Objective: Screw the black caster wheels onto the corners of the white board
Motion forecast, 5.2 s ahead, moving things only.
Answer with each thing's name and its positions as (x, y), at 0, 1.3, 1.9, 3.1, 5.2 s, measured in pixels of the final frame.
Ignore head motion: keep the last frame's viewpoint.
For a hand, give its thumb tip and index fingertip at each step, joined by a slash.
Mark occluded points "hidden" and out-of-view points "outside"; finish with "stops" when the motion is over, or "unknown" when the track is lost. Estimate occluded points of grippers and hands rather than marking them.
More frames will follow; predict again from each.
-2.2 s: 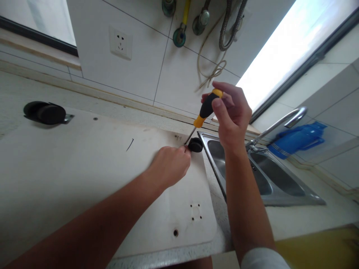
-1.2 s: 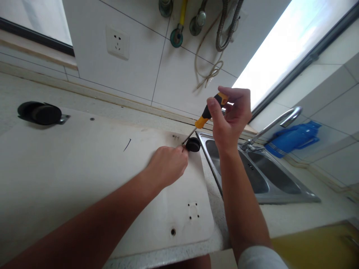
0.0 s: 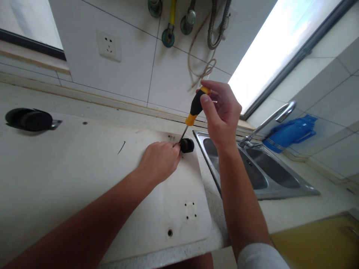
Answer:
yellow and black screwdriver: (194, 112) (194, 112) (194, 114) (241, 108) outside
left hand: (176, 152)/(175, 154) (178, 153)/(176, 156) (177, 153)/(176, 156) (178, 151)/(177, 147) unknown
right hand: (203, 98)/(202, 84) (200, 102)/(200, 83) (201, 105)/(203, 87) (262, 86)/(294, 86) outside

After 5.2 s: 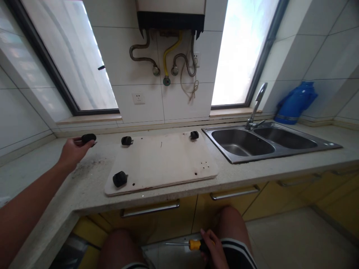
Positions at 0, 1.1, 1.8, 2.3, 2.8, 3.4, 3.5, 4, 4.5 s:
black caster wheel: hidden (201, 156) (200, 158) (198, 161) (202, 162) (202, 162) (202, 162) (203, 163) (205, 165)

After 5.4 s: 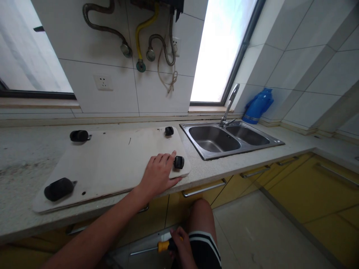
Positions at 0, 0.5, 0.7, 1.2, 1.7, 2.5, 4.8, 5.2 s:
black caster wheel: (178, 162) (176, 163) (174, 162) (170, 158) (168, 155) (171, 154) (174, 156) (174, 156)
left hand: (179, 176)/(175, 152) (181, 175)/(177, 152) (184, 170)/(186, 165) (173, 162)/(175, 155) (170, 159)/(173, 149) (171, 159)/(174, 151) outside outside

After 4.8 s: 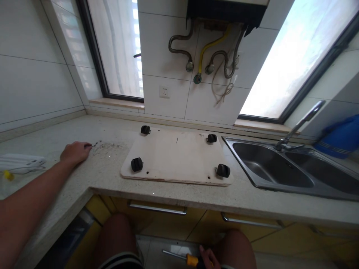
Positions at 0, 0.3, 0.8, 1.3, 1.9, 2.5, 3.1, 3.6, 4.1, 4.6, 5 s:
yellow and black screwdriver: hidden hidden hidden (218, 249) (241, 258) (247, 265) (246, 259) (289, 209) (270, 128) (248, 131) (245, 134)
black caster wheel: (223, 171) (223, 171) (223, 171) (223, 171) (223, 171) (223, 171) (223, 171) (223, 171) (220, 168) (215, 170) (215, 170)
small dark screw: hidden (92, 146) (94, 138) (126, 155) (207, 195) (213, 199) hidden hidden (232, 139) (242, 157) (248, 158)
left hand: (95, 148)/(90, 150) (101, 146)/(92, 150) (100, 138)/(94, 140) (171, 149)/(167, 147) (212, 195)/(209, 192) (215, 196)/(216, 199) (223, 198)/(229, 202) (233, 184)/(229, 164) (225, 175)/(223, 166) (217, 174)/(221, 166) (217, 174)/(222, 166)

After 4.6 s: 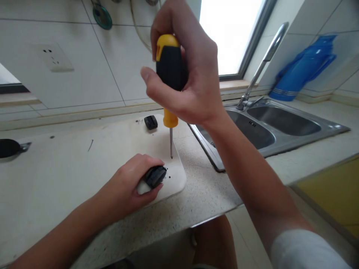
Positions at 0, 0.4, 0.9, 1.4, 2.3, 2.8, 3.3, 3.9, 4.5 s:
yellow and black screwdriver: (171, 93) (161, 104) (152, 108) (148, 110) (153, 117) (153, 122) hidden (161, 126) (157, 127)
small dark screw: (172, 157) (177, 162) (173, 163) (172, 164) (172, 165) hidden hidden hidden hidden
right hand: (142, 76)/(150, 54) (133, 82)/(140, 85) (119, 100)/(132, 90) (132, 101)/(132, 97) (138, 120)/(144, 137) unknown

